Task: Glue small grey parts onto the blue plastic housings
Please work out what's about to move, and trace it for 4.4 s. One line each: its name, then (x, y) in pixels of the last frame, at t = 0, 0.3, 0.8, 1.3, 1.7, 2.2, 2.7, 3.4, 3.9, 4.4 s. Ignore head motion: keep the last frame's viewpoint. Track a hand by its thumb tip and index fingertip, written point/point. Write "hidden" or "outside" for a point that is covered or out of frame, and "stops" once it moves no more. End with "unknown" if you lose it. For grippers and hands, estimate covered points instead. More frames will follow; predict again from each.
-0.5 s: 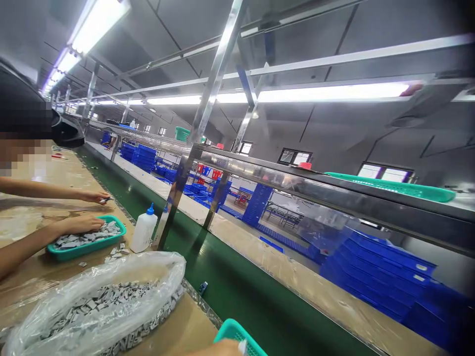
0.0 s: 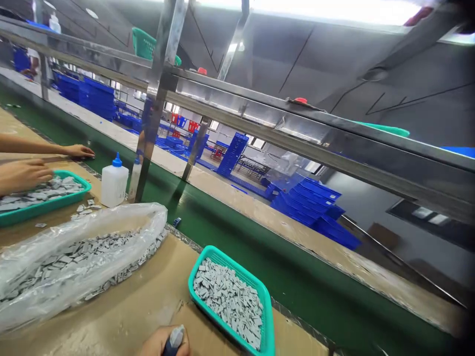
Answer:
blue plastic housing with grey tip: (174, 341) (165, 346) (163, 311) (175, 331) (178, 330) (175, 348) (177, 343) outside stops
left hand: (190, 353)/outside outside (172, 321)/(173, 313) (177, 326)/(184, 318) (180, 336)/(188, 315) (182, 338)/(187, 338) (183, 347)/(191, 327) outside/(182, 346) outside outside

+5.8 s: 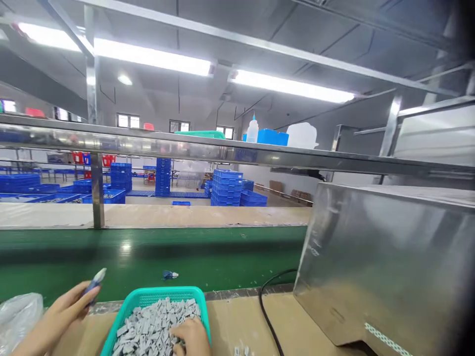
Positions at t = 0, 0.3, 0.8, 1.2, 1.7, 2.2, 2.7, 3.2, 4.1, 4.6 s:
blue plastic housing with grey tip: (171, 275) (171, 275) (142, 263) outside outside outside outside outside outside outside
right hand: (178, 343)/(167, 337) (181, 336)/(170, 335) (188, 313)/(185, 313) outside outside outside outside outside outside (175, 335)/(163, 330)

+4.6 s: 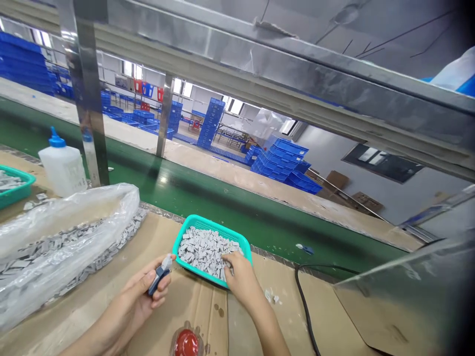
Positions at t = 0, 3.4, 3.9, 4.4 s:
blue plastic housing with grey tip: (160, 276) (132, 182) stops
blue plastic housing with grey tip: (304, 248) (304, 248) (263, 254) (224, 260)
left hand: (159, 268)/(169, 254) (229, 217)/(241, 213) (249, 228)/(247, 224) (234, 256)/(227, 256)
right hand: (230, 266)/(219, 257) (238, 258)/(230, 258) unknown

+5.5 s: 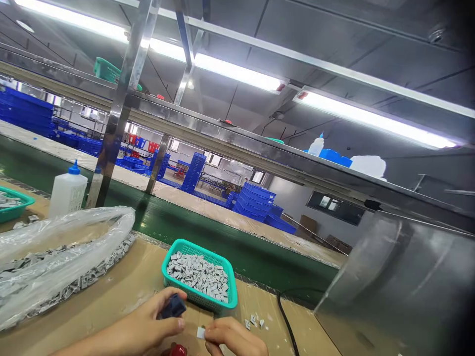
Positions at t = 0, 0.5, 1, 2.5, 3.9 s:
blue plastic housing with grey tip: (172, 308) (149, 314) (154, 298) (154, 321) (161, 327)
small grey plastic part: hidden hidden hidden outside (161, 338)
left hand: (185, 322)/(187, 299) (165, 307)/(161, 297) (155, 294)/(160, 276) (159, 320)/(160, 306) (158, 309)/(166, 298)

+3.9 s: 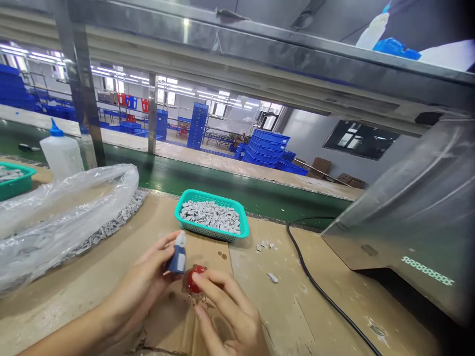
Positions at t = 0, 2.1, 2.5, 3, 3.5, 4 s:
blue plastic housing with grey tip: (178, 255) (172, 193) (172, 193) (172, 193) hidden hidden
white glue bottle with blue nozzle: (62, 155) (73, 142) (156, 276) (152, 269) stops
left hand: (174, 243)/(181, 234) (88, 137)/(94, 144) (156, 291)/(171, 244) (141, 285)/(163, 245) (139, 285)/(162, 244) (142, 281)/(164, 241)
right hand: (208, 305)/(194, 274) (258, 248)/(250, 238) (259, 254)/(249, 243) (260, 253)/(249, 243) (259, 254)/(247, 246) (259, 254)/(249, 247)

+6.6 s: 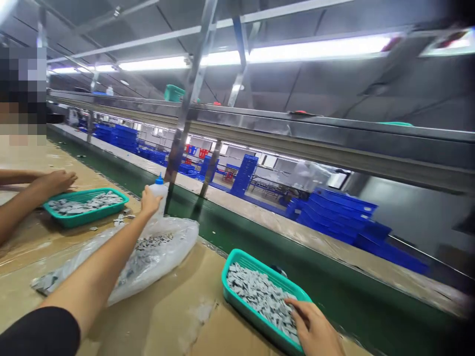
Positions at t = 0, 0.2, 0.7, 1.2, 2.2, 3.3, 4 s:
blue plastic housing with grey tip: (279, 270) (279, 270) (279, 270) (264, 285) (223, 325) (228, 337) outside
left hand: (161, 194)/(153, 185) (166, 198)/(157, 177) (262, 259)/(261, 253) (263, 250)/(260, 246) (229, 347)/(238, 328) (231, 350)/(234, 343) outside
right hand: (295, 309)/(286, 306) (298, 314)/(286, 310) (297, 312)/(296, 311) (293, 318)/(293, 316) outside outside outside

